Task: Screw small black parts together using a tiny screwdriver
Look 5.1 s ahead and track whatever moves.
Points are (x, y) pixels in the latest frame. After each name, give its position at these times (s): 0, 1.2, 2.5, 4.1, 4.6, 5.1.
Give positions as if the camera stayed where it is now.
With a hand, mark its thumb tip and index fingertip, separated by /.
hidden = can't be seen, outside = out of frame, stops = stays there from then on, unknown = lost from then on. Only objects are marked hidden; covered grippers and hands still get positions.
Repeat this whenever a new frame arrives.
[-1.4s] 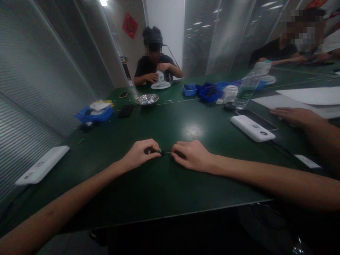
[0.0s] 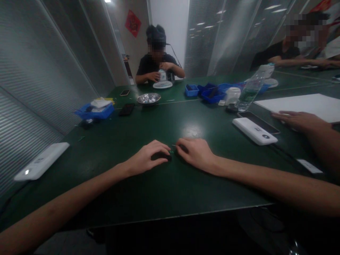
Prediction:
tiny green-handled screwdriver: (183, 148) (180, 142) (180, 148) (180, 151) stops
small black plastic part: (165, 157) (157, 150) (156, 152) hidden hidden hidden
left hand: (166, 162)/(171, 158) (153, 146)/(154, 147) (160, 153)/(163, 151) unknown
right hand: (178, 149)/(179, 149) (176, 142)/(175, 144) (175, 148)/(174, 149) (175, 151)/(174, 151) stops

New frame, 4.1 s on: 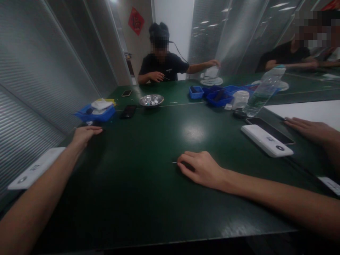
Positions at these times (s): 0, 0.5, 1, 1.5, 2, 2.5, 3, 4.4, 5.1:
small black plastic part: hidden hidden hidden hidden hidden (166, 163) (168, 169) (106, 132) (106, 132)
right hand: (181, 165)/(179, 165) (181, 166)/(179, 165) (181, 166)/(179, 165) (181, 167)/(180, 166) (181, 168)/(180, 167) (182, 168)/(180, 165) (180, 172)/(176, 168) (181, 166)/(179, 161) (181, 166)/(179, 162)

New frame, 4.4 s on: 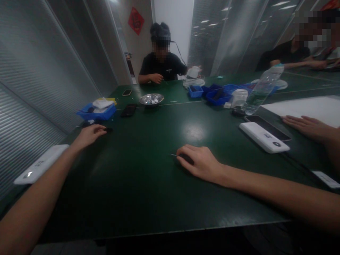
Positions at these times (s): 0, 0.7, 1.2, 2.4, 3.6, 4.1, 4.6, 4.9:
small black plastic part: (108, 130) (108, 130) (108, 130) hidden (107, 130) (109, 129) (165, 157) (166, 160)
left hand: (106, 133)/(105, 129) (102, 130)/(100, 130) (103, 129)/(103, 127) (121, 120)/(121, 119) (106, 130)/(106, 128) (107, 129)/(106, 127) (162, 157)/(164, 155) (165, 161)/(168, 158)

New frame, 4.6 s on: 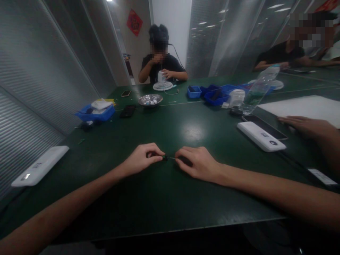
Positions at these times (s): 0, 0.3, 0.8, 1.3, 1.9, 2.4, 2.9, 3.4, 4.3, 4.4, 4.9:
tiny green-handled screwdriver: (183, 160) (183, 161) (183, 163) (181, 164) (185, 152) (184, 157) stops
small black plastic part: (164, 157) (165, 160) (165, 163) (167, 164) (167, 162) (134, 135) (100, 131) stops
left hand: (160, 157)/(162, 155) (163, 161)/(167, 158) (164, 162)/(167, 160) (167, 165)/(170, 162) (166, 166)/(171, 156) (132, 139)/(136, 135) (99, 132)/(98, 132) (95, 134)/(94, 131) (99, 131)/(99, 128) stops
right hand: (179, 161)/(177, 158) (180, 162)/(177, 160) (179, 165)/(176, 163) (176, 167)/(174, 165) (180, 152)/(180, 151) (180, 153)/(184, 159) (181, 153)/(184, 156) (181, 154)/(176, 147) stops

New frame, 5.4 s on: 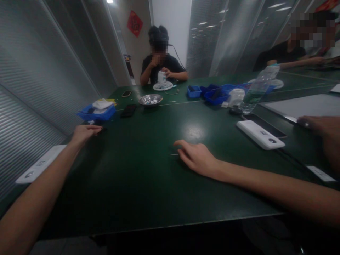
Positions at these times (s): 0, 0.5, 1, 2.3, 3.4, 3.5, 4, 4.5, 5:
tiny green-handled screwdriver: (184, 155) (183, 156) (183, 154) (178, 159) stops
small black plastic part: (103, 130) (112, 130) (123, 131) (161, 159) (164, 161) stops
left hand: (101, 129)/(100, 127) (105, 132)/(102, 132) (124, 133)/(123, 131) (160, 158)/(167, 150) (163, 163)/(168, 153) (163, 163)/(168, 153) (162, 160)/(169, 153) (164, 166)/(169, 154) (164, 168)/(169, 155)
right hand: (180, 152)/(176, 146) (180, 152)/(176, 147) (177, 156)/(176, 148) (179, 162)/(174, 160) (177, 166)/(173, 162) stops

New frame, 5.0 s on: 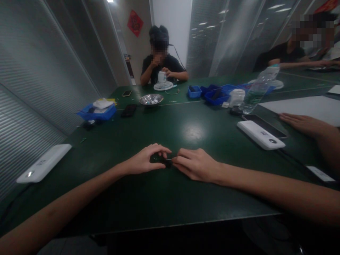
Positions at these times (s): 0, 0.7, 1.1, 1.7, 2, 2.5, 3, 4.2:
tiny green-handled screwdriver: (180, 161) (181, 160) (180, 159) (180, 154) (177, 149) (177, 149) (177, 149) (171, 143)
small black plastic part: (166, 163) (123, 133) (105, 132) (105, 132) (105, 132) (106, 130) hidden (106, 130)
left hand: (166, 168)/(171, 155) (123, 135)/(124, 131) (103, 136)/(101, 132) (96, 133)/(94, 131) (99, 132)/(99, 128) (106, 132)/(105, 129) unknown
right hand: (179, 166)/(175, 162) (180, 166)/(177, 161) (179, 163)/(175, 158) (179, 155)/(176, 144) (187, 137)/(183, 128) (187, 138)/(183, 128) unknown

